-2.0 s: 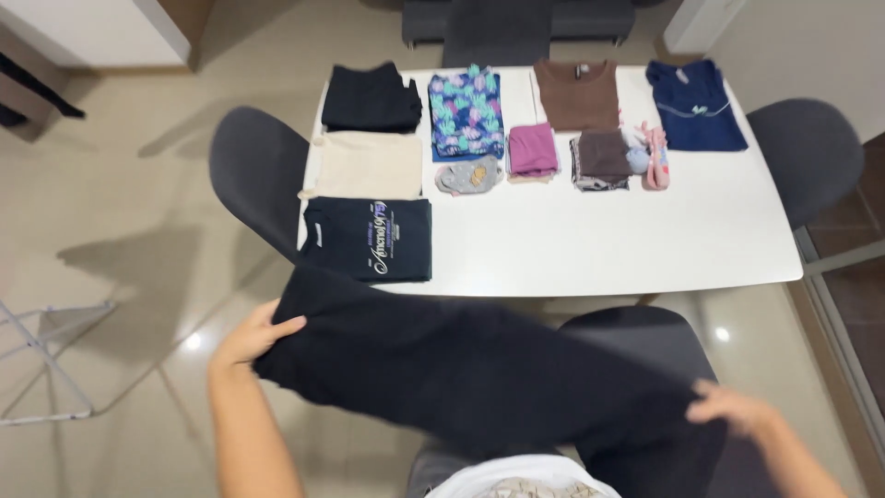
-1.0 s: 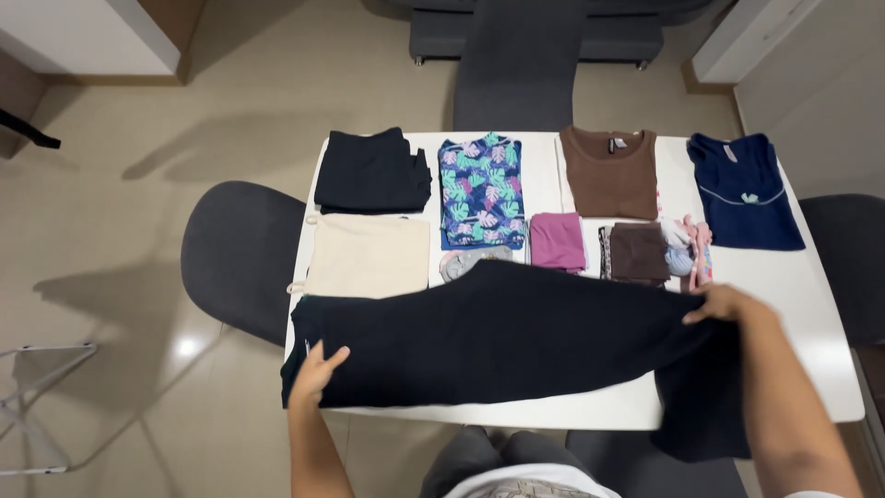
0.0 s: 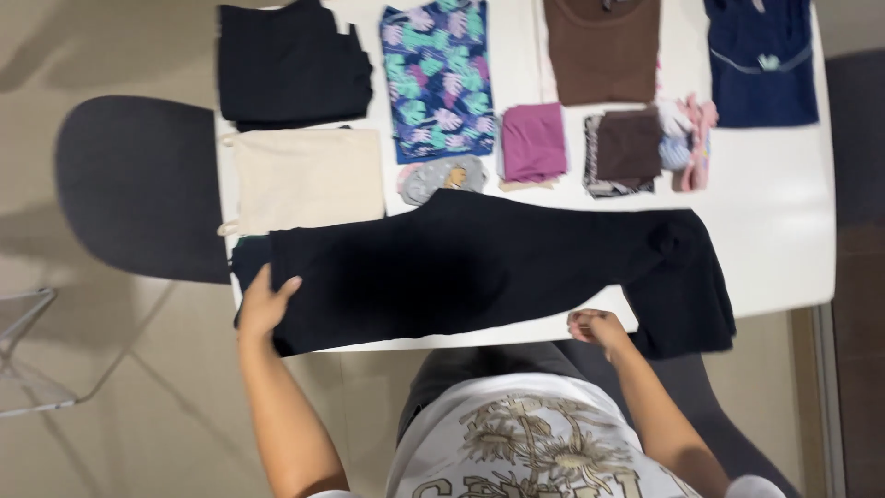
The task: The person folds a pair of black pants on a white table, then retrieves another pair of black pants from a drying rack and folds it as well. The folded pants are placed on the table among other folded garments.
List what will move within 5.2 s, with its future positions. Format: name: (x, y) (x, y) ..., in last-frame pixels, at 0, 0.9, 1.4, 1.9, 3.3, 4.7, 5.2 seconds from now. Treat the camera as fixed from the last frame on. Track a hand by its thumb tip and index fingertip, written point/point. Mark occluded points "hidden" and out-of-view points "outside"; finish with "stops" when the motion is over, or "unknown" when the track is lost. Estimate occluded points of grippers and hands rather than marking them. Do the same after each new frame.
black pants: (491, 266) (525, 260) (546, 256) (575, 263) (646, 268) (573, 239) (532, 260)
left hand: (296, 277)/(276, 259) (486, 326)/(493, 322) (644, 235)/(638, 203) (663, 227)/(646, 203) (793, 209)/(774, 202) (645, 249)/(646, 213) (601, 262)/(588, 221)
right hand: (580, 312)/(576, 309) (761, 279)/(767, 269) (726, 278)/(711, 268) (759, 250)/(767, 264) (710, 282)/(707, 285) (745, 217)/(775, 199) (687, 219)/(704, 195)

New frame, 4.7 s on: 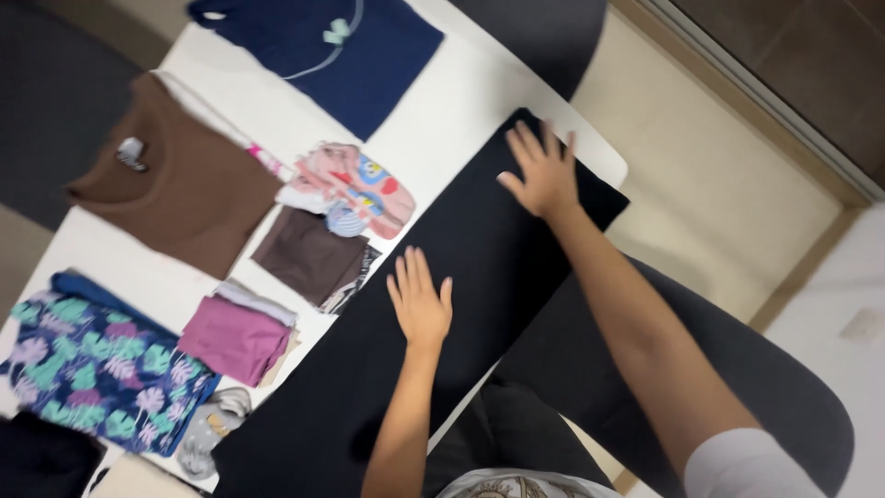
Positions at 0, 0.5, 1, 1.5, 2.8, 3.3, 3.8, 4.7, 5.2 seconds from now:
black pants: (359, 380) (357, 412) (368, 382) (368, 373) (397, 341) (399, 343) (403, 346) (376, 366) (382, 359)
left hand: (449, 286)/(416, 260) (429, 328)/(383, 309) (357, 364)/(331, 349) (318, 353)/(303, 354) (384, 292)/(375, 296) (388, 293)/(378, 296) (380, 286)/(372, 292) (474, 237)/(440, 211) (481, 175)/(478, 165)
right hand: (502, 176)/(510, 135) (459, 223)/(450, 189) (441, 296)/(423, 282) (458, 385)/(429, 371) unknown

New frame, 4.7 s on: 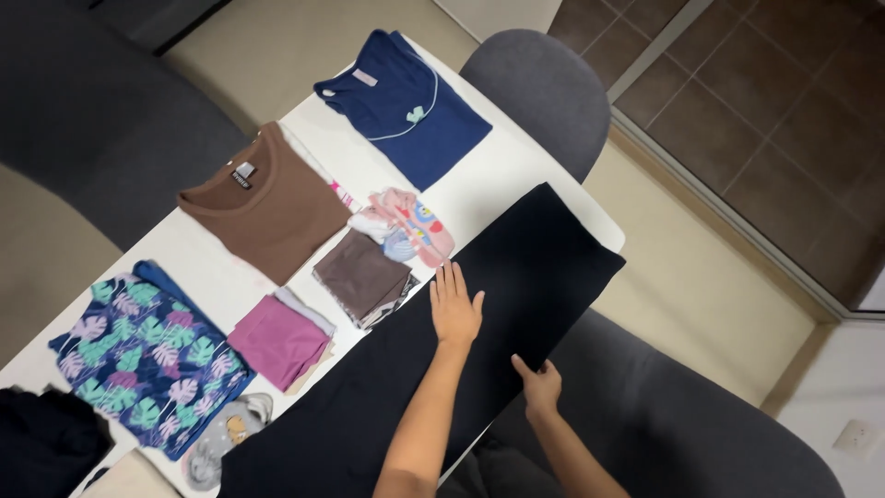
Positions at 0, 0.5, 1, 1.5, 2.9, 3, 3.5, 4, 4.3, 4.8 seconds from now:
black pants: (380, 401) (388, 392) (401, 390) (355, 446) outside outside outside outside outside outside
left hand: (483, 287)/(456, 261) (492, 236)/(490, 228) (566, 237)/(549, 203) (524, 287)/(483, 283) outside outside outside outside outside (319, 480)/(267, 475)
right hand: (512, 357)/(526, 356) (566, 293)/(581, 300) (596, 259)/(612, 267) (517, 376)/(520, 362) outside outside outside (296, 443)/(277, 424) (303, 406)/(313, 396) (321, 497)/(292, 476)

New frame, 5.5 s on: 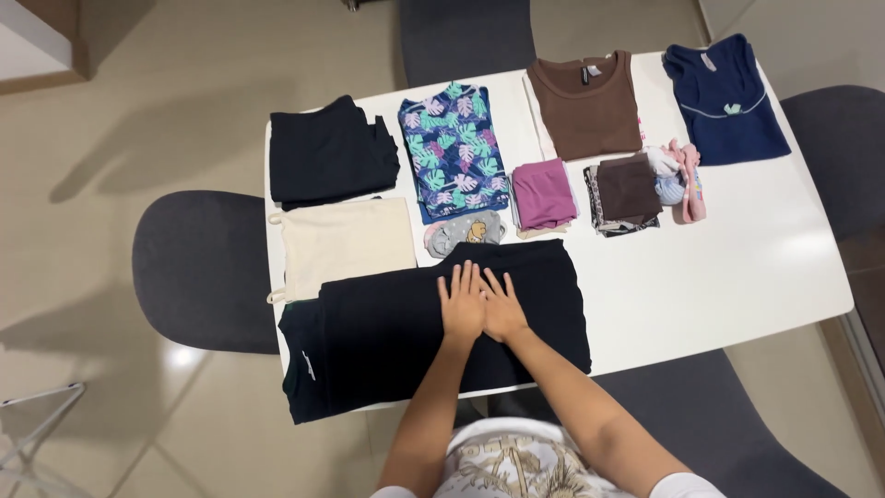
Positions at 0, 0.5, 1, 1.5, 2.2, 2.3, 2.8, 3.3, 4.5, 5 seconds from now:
black pants: (456, 321) (457, 327) (455, 333) (456, 333) (417, 339) (411, 342) (410, 337) (416, 336) (395, 331) (397, 337)
left hand: (479, 292)/(473, 267) (419, 326)/(395, 295) (500, 303)/(474, 275) (484, 296)/(463, 282) (389, 313)/(373, 269) (377, 320)/(364, 267) (397, 288)/(370, 265) (409, 357)/(384, 304) (351, 359)/(328, 318) (477, 406)/(477, 375)
right hand: (476, 301)/(471, 283) (513, 324)/(519, 291) (562, 308)/(587, 298) (548, 328)/(558, 283) (377, 397)/(384, 322) (376, 421)/(371, 338) (469, 406)/(463, 364) (485, 382)/(489, 365) (456, 404)/(444, 383) (463, 290)/(464, 285)

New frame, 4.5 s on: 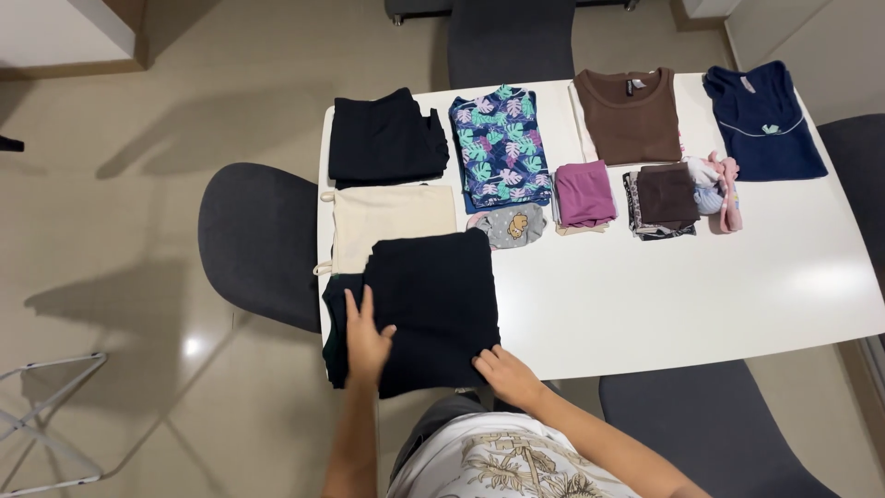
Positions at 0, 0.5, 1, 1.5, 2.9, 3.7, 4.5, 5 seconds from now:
black pants: (433, 311) (432, 320) (433, 323) (427, 315) (430, 301) (421, 326) (434, 318) (448, 313)
left hand: (390, 333)/(373, 291) (506, 393)/(509, 361) (503, 367)/(503, 366) (504, 358)/(503, 353) (505, 377)/(504, 385) (441, 342)/(396, 344) (403, 337)/(359, 344) (460, 338)/(439, 321)
right hand: (485, 389)/(476, 367) (498, 279)/(498, 276) (473, 251)/(478, 262) (471, 236)/(471, 239) (478, 221)/(481, 221) (381, 257)/(366, 232) (493, 344)/(496, 324) (473, 310)/(473, 303)

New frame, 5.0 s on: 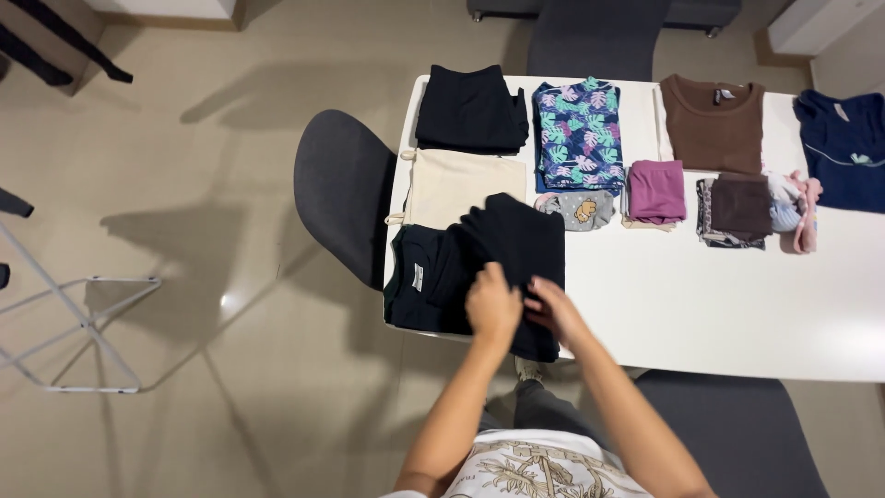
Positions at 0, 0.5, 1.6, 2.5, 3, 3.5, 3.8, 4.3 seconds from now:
black pants: (512, 270) (500, 281) (623, 305) (647, 303) (638, 299) (629, 303) (626, 303) (637, 295)
left hand: (520, 294)/(505, 273) (457, 303)/(428, 289) (671, 384)/(675, 353) (593, 315)/(561, 273) (628, 295)/(622, 264) (586, 309)/(560, 296) (577, 313)/(560, 303) (625, 285)/(620, 257)
right hand: (536, 271)/(532, 269) (478, 270)/(489, 261) (640, 321)/(656, 309) (669, 242)/(662, 223) (668, 327)/(673, 298) (676, 373)/(688, 350) (691, 369)/(690, 352) (639, 312)/(646, 282)

